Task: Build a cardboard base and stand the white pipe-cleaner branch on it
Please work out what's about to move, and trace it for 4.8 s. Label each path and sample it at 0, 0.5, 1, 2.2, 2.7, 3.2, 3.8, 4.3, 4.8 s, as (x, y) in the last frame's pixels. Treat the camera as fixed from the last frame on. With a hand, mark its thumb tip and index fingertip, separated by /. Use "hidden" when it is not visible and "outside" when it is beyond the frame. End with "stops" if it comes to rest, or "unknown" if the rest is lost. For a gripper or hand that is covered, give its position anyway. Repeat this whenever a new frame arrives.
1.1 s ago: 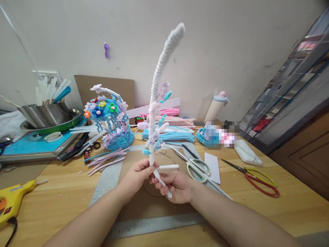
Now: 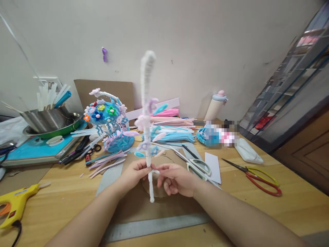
white pipe-cleaner branch with flowers: (147, 130) (161, 139) (160, 145) (130, 123) (131, 127) (136, 124) (151, 133) (148, 130) (145, 130)
single white pipe cleaner: hidden hidden hidden hidden (156, 121) (163, 159) (192, 151) (186, 154) (185, 159)
left hand: (155, 168)/(155, 169) (155, 165)/(159, 176) (154, 166)/(156, 178) (144, 157)/(145, 166) (143, 157)/(145, 165) (148, 160)/(152, 165) (158, 166)/(158, 172) (156, 164)/(159, 169) (156, 165)/(160, 164)
right hand: (160, 169)/(157, 170) (158, 169)/(159, 172) (153, 174)/(154, 178) (161, 129)/(160, 126) (161, 122)/(161, 120) (170, 156)/(162, 157) (166, 166)/(160, 169) (163, 171)/(155, 172) (157, 178)/(153, 172)

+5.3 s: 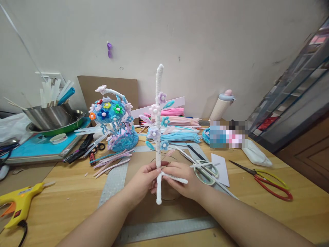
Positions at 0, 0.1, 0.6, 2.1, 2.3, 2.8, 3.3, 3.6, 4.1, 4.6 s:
white pipe-cleaner branch with flowers: (158, 128) (158, 128) (125, 132) (145, 132) (148, 132) (151, 131) (157, 130) (165, 130) (122, 128) (165, 134)
single white pipe cleaner: (195, 166) (195, 166) (195, 168) (195, 169) (195, 169) (193, 166) (192, 166) (191, 165) (194, 170) (208, 176)
left hand: (166, 168)/(170, 164) (166, 169)/(169, 164) (165, 171)/(164, 162) (164, 169)/(158, 182) (166, 172)/(158, 185) (165, 173)/(160, 186) (164, 177)/(159, 182) (162, 178)/(160, 178) (159, 169)/(156, 171) (163, 180)/(164, 178)
right hand: (166, 178)/(160, 176) (166, 178)/(159, 175) (164, 175)/(161, 176) (164, 179)/(161, 179) (165, 179)/(163, 181) (163, 184)/(161, 182) (163, 183)/(160, 182) (164, 178)/(160, 178) (162, 179)/(157, 178) (165, 175)/(164, 177)

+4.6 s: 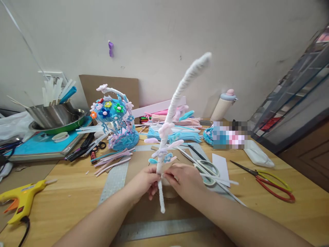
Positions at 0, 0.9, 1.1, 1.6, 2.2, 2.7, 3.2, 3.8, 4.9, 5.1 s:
white pipe-cleaner branch with flowers: (166, 133) (127, 123) (133, 123) (131, 128) (158, 133) (135, 125) (133, 126) (148, 132) (137, 121) (145, 122)
single white pipe cleaner: (208, 176) (197, 177) (197, 176) (197, 180) (202, 170) (199, 172) (197, 174) (202, 174) (195, 175) (196, 177)
left hand: (163, 179)/(164, 177) (161, 168)/(157, 172) (161, 167)/(158, 172) (161, 167)/(158, 174) (164, 177)/(165, 181) (164, 170)/(160, 177) (160, 164)/(158, 171) (164, 176)/(164, 180) (156, 161)/(155, 171) (156, 162)/(154, 173)
right hand: (165, 175)/(164, 176) (163, 179)/(158, 182) (163, 178)/(158, 179) (163, 181)/(159, 186) (166, 174)/(165, 176) (163, 172)/(165, 177) (163, 179)/(160, 182) (167, 175)/(165, 177) (162, 177)/(157, 179) (164, 182)/(162, 187)

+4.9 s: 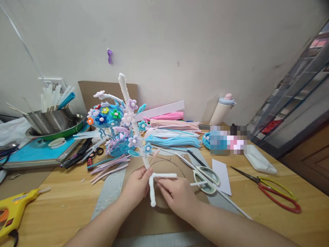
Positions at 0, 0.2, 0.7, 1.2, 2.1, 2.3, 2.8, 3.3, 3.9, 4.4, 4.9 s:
white pipe-cleaner branch with flowers: (135, 127) (143, 128) (159, 136) (133, 129) (141, 127) (131, 128) (157, 136) (135, 126) (147, 132) (148, 130) (141, 130)
left hand: (154, 168)/(153, 179) (154, 169)/(152, 181) (163, 181)/(161, 192) (155, 169)/(154, 180) (159, 171)/(157, 182) (154, 168)/(153, 178) (160, 176)/(160, 185) (160, 173)/(157, 184) (157, 172)/(154, 184) (161, 176)/(159, 188) (155, 170)/(152, 181)
right hand: (160, 186)/(155, 188) (161, 191)/(160, 197) (163, 179)/(161, 179) (162, 187)/(159, 190) (163, 179)/(163, 183) (162, 185)/(159, 188) (164, 180)/(161, 183) (162, 176)/(160, 177) (165, 186)/(164, 191) (161, 180)/(160, 183) (165, 188)/(161, 190)

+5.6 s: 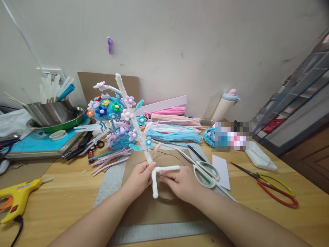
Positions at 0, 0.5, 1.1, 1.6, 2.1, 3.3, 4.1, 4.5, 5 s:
white pipe-cleaner branch with flowers: (134, 122) (156, 129) (133, 122) (158, 129) (133, 122) (148, 125) (135, 122) (157, 129) (154, 130)
left hand: (156, 162)/(153, 174) (159, 170)/(157, 180) (155, 163)/(154, 174) (162, 172)/(162, 181) (154, 162)/(153, 172) (156, 165)/(153, 176) (154, 163)/(151, 175) (155, 168)/(151, 179) (160, 172)/(158, 182)
right hand: (163, 177)/(164, 184) (167, 174)/(163, 176) (163, 179)/(163, 185) (163, 173)/(163, 176) (162, 180)/(161, 184) (164, 179)/(163, 182) (163, 179)/(163, 185) (163, 177)/(164, 181) (162, 174)/(167, 181)

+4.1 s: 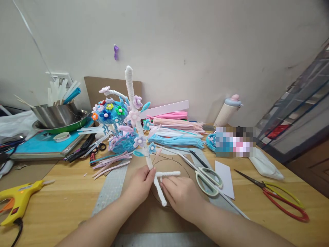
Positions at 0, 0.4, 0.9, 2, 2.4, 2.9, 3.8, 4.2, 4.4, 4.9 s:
white pipe-cleaner branch with flowers: (138, 126) (160, 134) (157, 135) (141, 131) (139, 131) (153, 135) (159, 135) (157, 135) (153, 134) (167, 138)
left hand: (156, 168)/(153, 180) (157, 173)/(152, 185) (162, 177)/(160, 188) (158, 169)/(157, 182) (161, 171)/(160, 183) (164, 177)/(160, 189) (162, 179)/(160, 191) (161, 174)/(157, 186) (159, 173)/(155, 184) (162, 179)/(161, 190)
right hand: (165, 186)/(166, 192) (166, 184)/(166, 187) (164, 180)/(170, 188) (162, 179)/(161, 185) (162, 182)/(166, 182) (170, 189)/(168, 190) (169, 186)/(171, 189) (165, 179)/(169, 180) (166, 179)/(166, 181) (164, 183)/(168, 185)

